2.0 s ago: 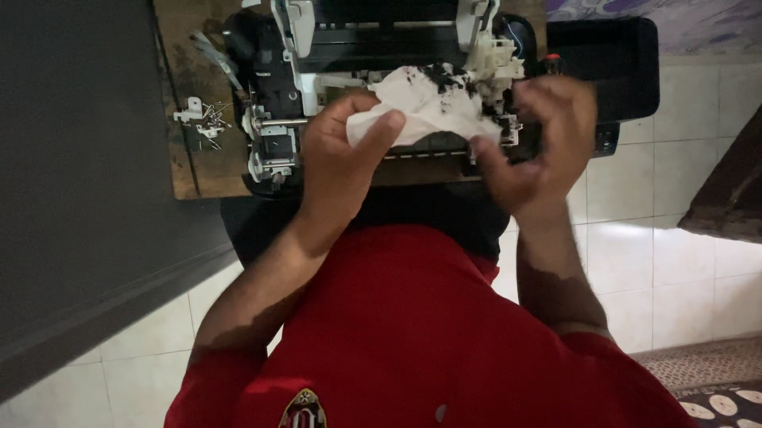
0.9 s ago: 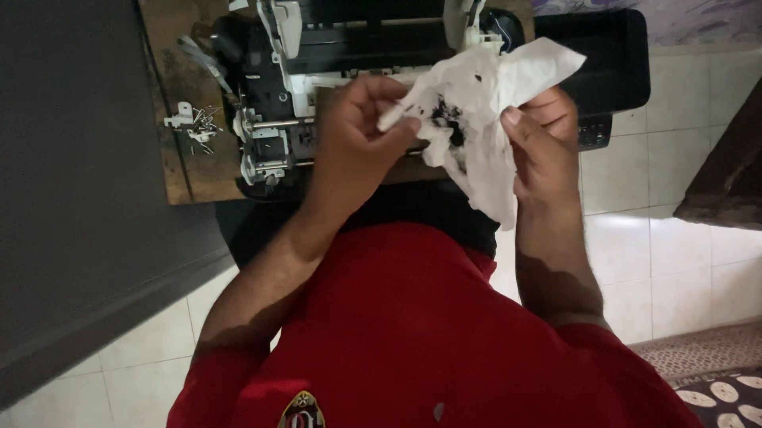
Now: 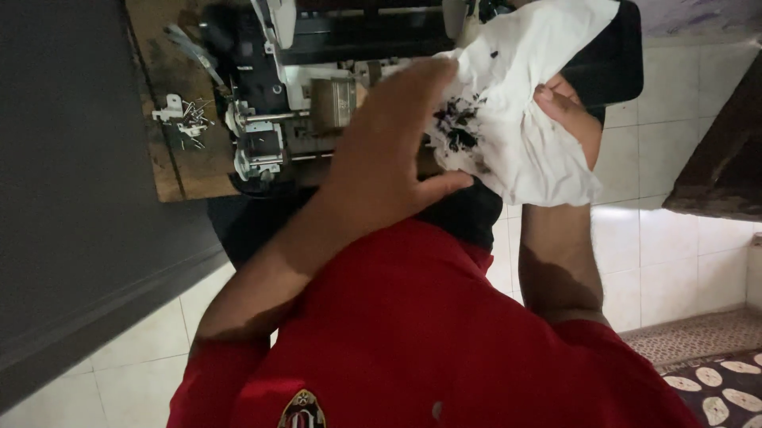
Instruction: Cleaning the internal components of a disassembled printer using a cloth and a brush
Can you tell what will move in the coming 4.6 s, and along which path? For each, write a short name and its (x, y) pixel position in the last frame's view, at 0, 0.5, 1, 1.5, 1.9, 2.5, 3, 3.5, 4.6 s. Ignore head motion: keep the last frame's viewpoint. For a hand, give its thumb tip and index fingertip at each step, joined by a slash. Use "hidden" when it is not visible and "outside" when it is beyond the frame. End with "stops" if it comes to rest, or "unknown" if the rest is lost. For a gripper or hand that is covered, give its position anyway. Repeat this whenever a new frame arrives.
ink-stained white tissue: (518, 107) (481, 115) (443, 161) (443, 158) (451, 143) (435, 147) (455, 153) (441, 153) (440, 152)
left hand: (475, 183)/(451, 66) (439, 147)/(443, 81) (431, 152)/(431, 71) (426, 131)/(437, 99) (422, 116)/(411, 78) (430, 141)/(424, 70) (451, 147)/(449, 141) (425, 138)/(422, 139) (434, 123)/(441, 135)
right hand: (547, 91)/(546, 100) (564, 82)/(540, 61) (453, 171)/(448, 146) (466, 161)/(483, 107) (470, 131)/(471, 115) (428, 166)/(440, 123) (449, 151)/(446, 139) (559, 124)/(496, 123) (455, 158)/(465, 152)

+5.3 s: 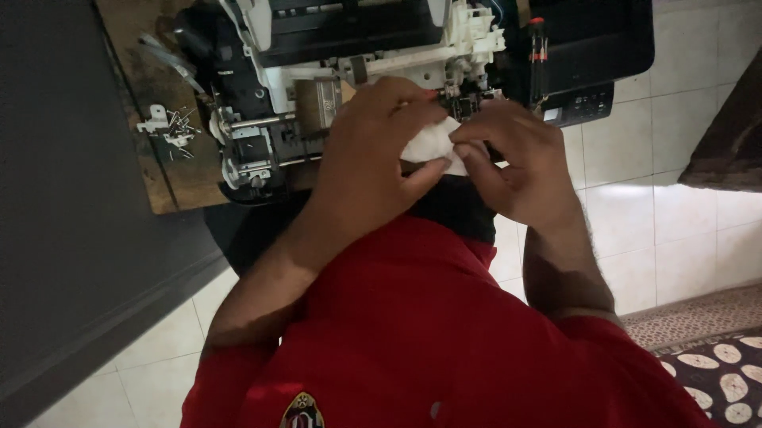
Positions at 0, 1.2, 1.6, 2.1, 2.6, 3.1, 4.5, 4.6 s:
ink-stained white tissue: (435, 145) (419, 177) (420, 174) (420, 174) (523, 105) (529, 100) (465, 95) (463, 98)
left hand: (446, 159)/(444, 115) (410, 174)/(410, 176) (408, 174)/(409, 170) (405, 167)/(410, 163) (412, 173)/(419, 146) (403, 171)/(413, 149) (394, 165)/(403, 148) (394, 166)/(403, 147)
right hand: (466, 138)/(458, 141) (414, 178)/(416, 174) (411, 183)/(411, 165) (413, 184)/(414, 166) (519, 109)/(528, 110) (526, 104)/(526, 102) (467, 95)/(466, 102) (463, 101)/(461, 108)

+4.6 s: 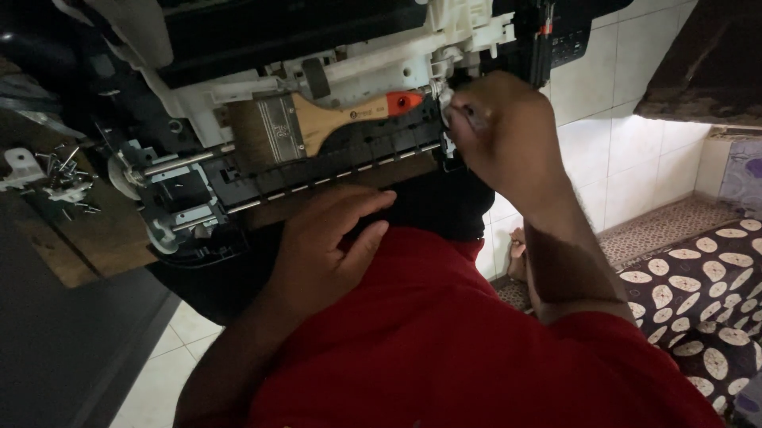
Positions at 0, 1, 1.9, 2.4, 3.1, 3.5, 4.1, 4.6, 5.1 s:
ink-stained white tissue: (456, 108) (472, 99) (470, 87) (501, 80) (484, 91) (468, 89) (470, 102) (497, 106) (530, 114)
right hand: (457, 111)/(455, 121) (493, 108)/(473, 99) (493, 119)/(481, 120) (527, 92)/(504, 95) (505, 105)/(484, 98) (487, 110)/(466, 97) (484, 113)/(469, 110) (511, 99)/(491, 105) (536, 97)/(535, 93)

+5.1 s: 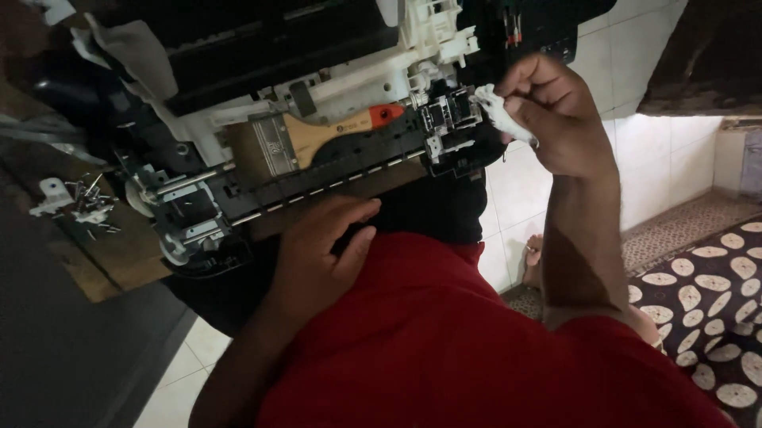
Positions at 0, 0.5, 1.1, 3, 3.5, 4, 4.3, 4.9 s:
ink-stained white tissue: (502, 115) (431, 191) (393, 211) hidden hidden hidden hidden hidden
left hand: (371, 228)/(378, 204) (405, 243)/(372, 168) (370, 228)/(352, 205) unknown
right hand: (506, 100)/(505, 96) (433, 169)/(421, 164) (382, 167)/(388, 168) (480, 151)/(482, 148) (473, 151)/(488, 151) (488, 133)/(493, 141) (468, 135)/(475, 140) (452, 150)/(461, 149)

